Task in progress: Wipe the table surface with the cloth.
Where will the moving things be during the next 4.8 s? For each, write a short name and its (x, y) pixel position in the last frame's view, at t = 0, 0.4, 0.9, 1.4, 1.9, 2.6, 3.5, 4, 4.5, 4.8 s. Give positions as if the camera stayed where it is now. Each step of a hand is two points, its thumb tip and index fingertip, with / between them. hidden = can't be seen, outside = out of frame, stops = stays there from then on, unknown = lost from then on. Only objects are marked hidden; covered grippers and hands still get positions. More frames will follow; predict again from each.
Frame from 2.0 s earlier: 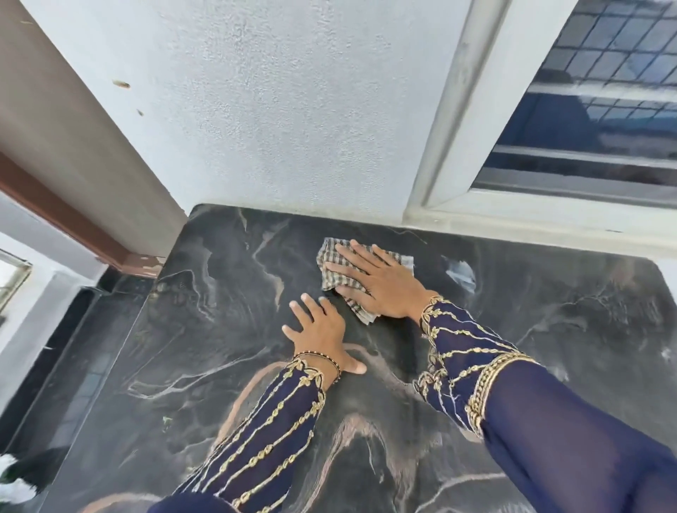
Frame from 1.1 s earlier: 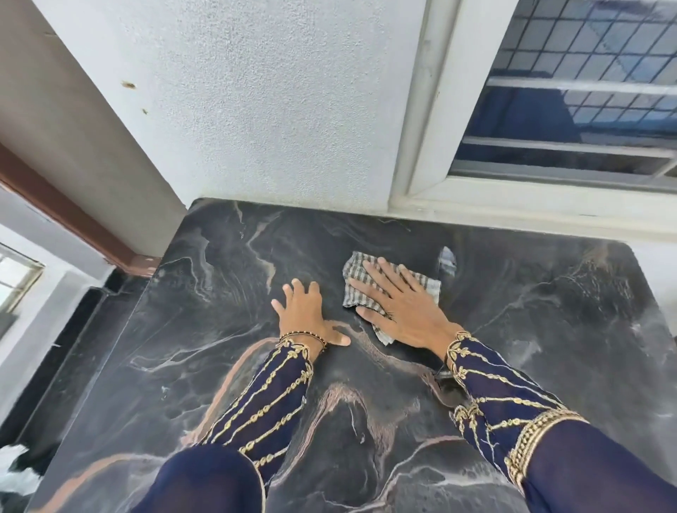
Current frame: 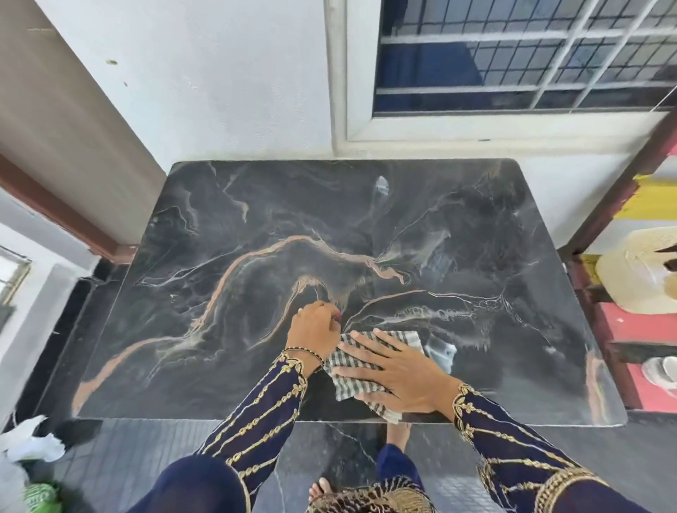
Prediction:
checkered cloth: (372, 370) (380, 255) (371, 179) (415, 171) (409, 229) (431, 394) (459, 245) (446, 178) (479, 171) (506, 168)
left hand: (330, 320)/(338, 317) (354, 244)/(350, 233) (378, 251)/(339, 208) (377, 253)/(340, 211) (375, 246)/(353, 222) (357, 350)/(360, 333) (420, 247)/(418, 233) (442, 234)/(402, 196) stops
right hand: (360, 387)/(339, 359) (368, 263)/(354, 246) (359, 185)/(349, 169) (400, 176)/(394, 159) (395, 239)/(386, 216) (417, 419)/(397, 385) (450, 256)/(432, 236) (434, 185)/(421, 168) (465, 178)/(456, 160) (491, 175)/(486, 156)

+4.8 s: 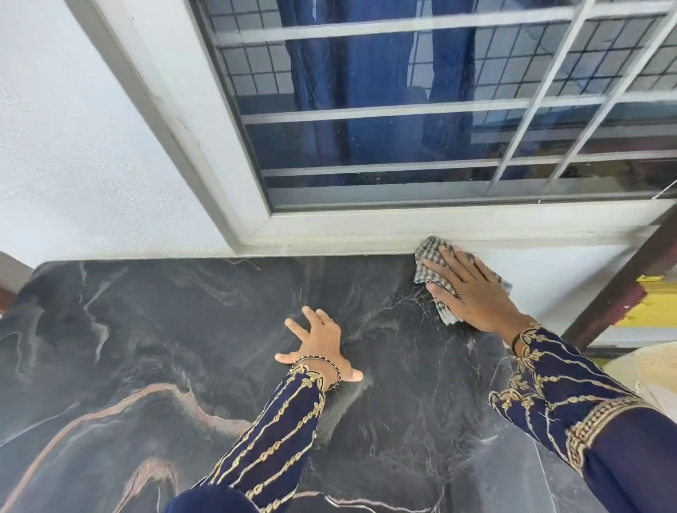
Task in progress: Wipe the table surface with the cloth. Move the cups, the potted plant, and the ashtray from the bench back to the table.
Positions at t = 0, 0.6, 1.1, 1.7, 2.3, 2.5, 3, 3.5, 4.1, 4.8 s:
checkered cloth: (455, 277) (447, 358) outside outside (490, 504) (478, 433) (548, 395) outside outside outside
left hand: (361, 379)/(317, 312) (357, 377)/(325, 330) outside outside outside (479, 486)/(473, 441) (574, 452)/(580, 441) outside outside outside
right hand: (435, 286)/(429, 256) (424, 383)/(419, 344) outside outside outside/(488, 512) (504, 476)/(479, 430) (583, 393)/(571, 362) outside outside outside

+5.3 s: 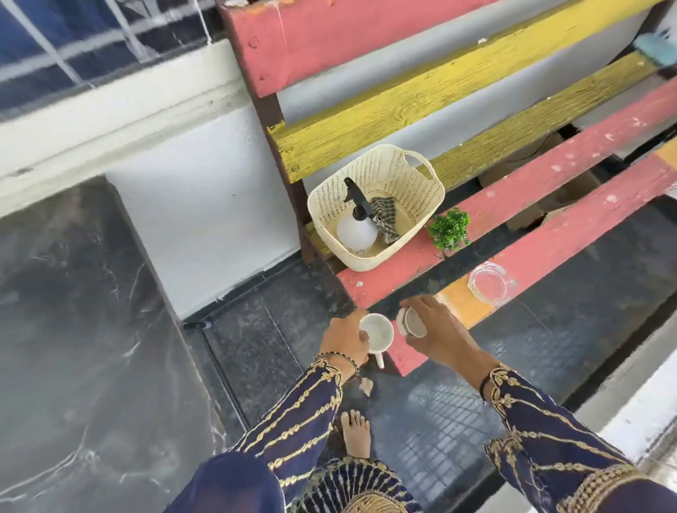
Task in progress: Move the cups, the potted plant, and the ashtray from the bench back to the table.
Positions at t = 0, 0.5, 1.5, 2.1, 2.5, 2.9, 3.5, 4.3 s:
white cup with saucer: (374, 333) (153, 405) outside outside outside outside outside outside
white cup with saucer: (413, 323) (131, 477) outside outside outside outside outside outside
left hand: (360, 331)/(366, 312) outside/(35, 490) outside outside outside outside outside (106, 452)/(106, 436)
right hand: (407, 340)/(401, 304) (106, 505)/(121, 444) outside outside outside outside outside (153, 476)/(176, 425)

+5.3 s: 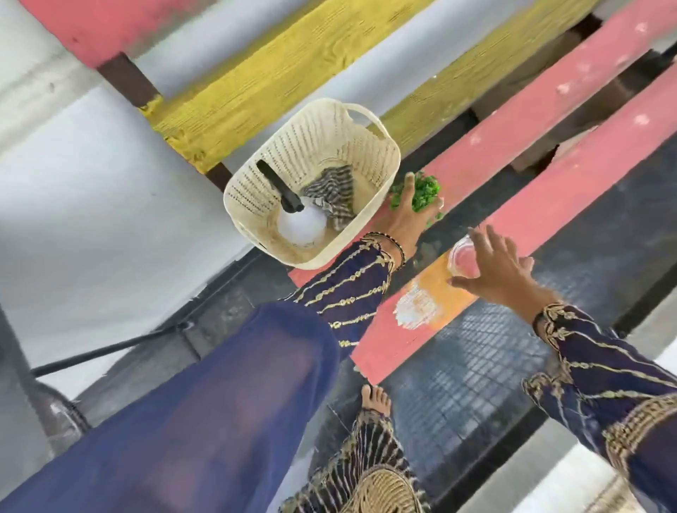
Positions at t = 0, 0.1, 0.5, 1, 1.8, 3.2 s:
small green potted plant: (418, 195) (419, 194) (416, 232) (292, 343) outside outside
clear glass ashtray: (470, 259) (470, 258) (458, 269) (295, 432) outside outside
left hand: (398, 235)/(434, 197) (403, 231)/(433, 193) (401, 237)/(402, 228) (255, 367)/(255, 337) outside outside
right hand: (449, 281)/(471, 229) (448, 285)/(465, 232) (440, 296)/(450, 245) (324, 409)/(323, 326) outside outside

